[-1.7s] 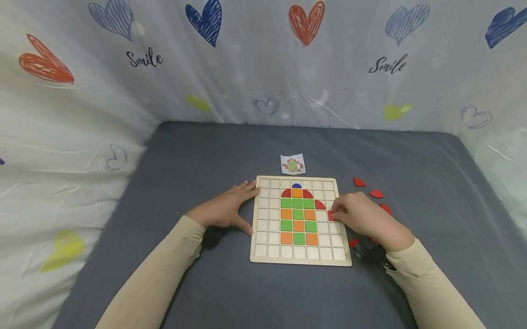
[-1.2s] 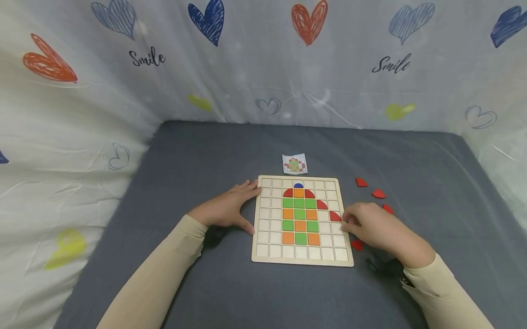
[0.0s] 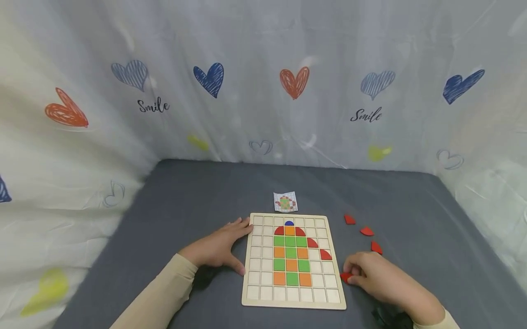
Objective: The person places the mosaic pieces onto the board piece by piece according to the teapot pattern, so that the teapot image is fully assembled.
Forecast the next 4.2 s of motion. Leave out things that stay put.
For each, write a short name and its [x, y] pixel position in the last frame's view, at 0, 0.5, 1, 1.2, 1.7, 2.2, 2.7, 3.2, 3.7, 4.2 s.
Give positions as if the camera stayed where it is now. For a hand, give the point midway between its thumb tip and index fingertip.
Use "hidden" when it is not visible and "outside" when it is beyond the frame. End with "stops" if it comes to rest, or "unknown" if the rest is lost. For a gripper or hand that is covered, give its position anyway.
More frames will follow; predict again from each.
red quarter-circle tile: [346, 276] [332, 267] [326, 268] stops
right hand: [344, 282] [330, 271] [327, 272] [327, 273] [325, 273] [322, 276] [323, 273] [322, 272] [323, 271] [326, 269]

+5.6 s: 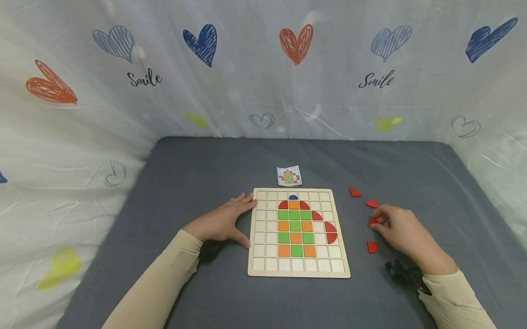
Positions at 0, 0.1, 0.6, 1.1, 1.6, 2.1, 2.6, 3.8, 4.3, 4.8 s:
red quarter-circle tile: [374, 220] [370, 221] [345, 227] [324, 246] [319, 250] stops
red quarter-circle tile: [372, 247] [372, 247] [372, 247] [372, 247] [372, 247] [372, 247] hidden [372, 245] [367, 246] [339, 227]
right hand: [370, 225] [366, 225] [342, 232] [323, 253] [319, 260] [318, 259] [329, 251] [364, 249] [360, 252] [337, 233]

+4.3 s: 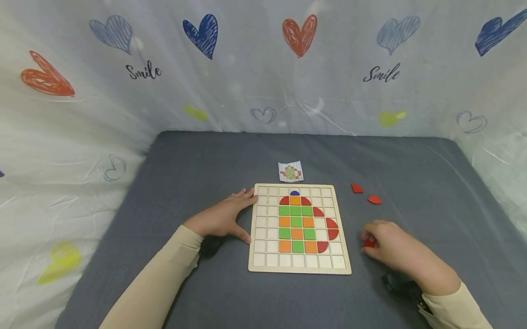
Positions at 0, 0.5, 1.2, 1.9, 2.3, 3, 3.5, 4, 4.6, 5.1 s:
red quarter-circle tile: [369, 243] [341, 224] [304, 217] [276, 214] [274, 219] stops
right hand: [362, 248] [339, 229] [302, 220] [273, 217] [270, 225] [270, 224] [269, 226] [271, 227] [270, 225] [287, 213]

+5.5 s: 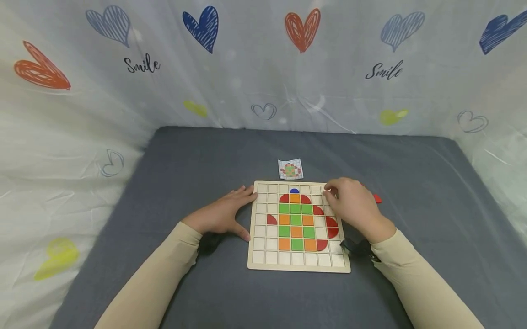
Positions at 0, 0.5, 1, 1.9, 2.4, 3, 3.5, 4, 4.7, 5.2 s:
red quarter-circle tile: [355, 186] [354, 185] [355, 186] [316, 191] [278, 204] [263, 217] stops
right hand: [324, 193] [350, 184] [352, 189] [313, 194] [275, 208] [259, 220] [257, 224] [259, 224] [292, 208] [336, 196]

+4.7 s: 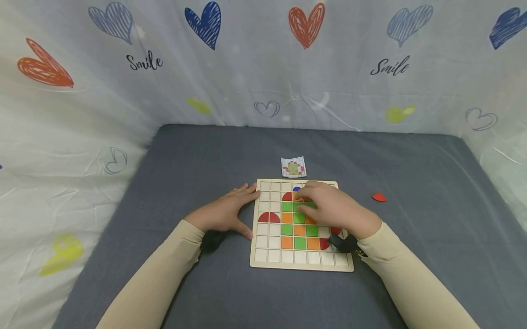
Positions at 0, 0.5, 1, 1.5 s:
right hand: [295, 206] [339, 195] [369, 193] [370, 198]

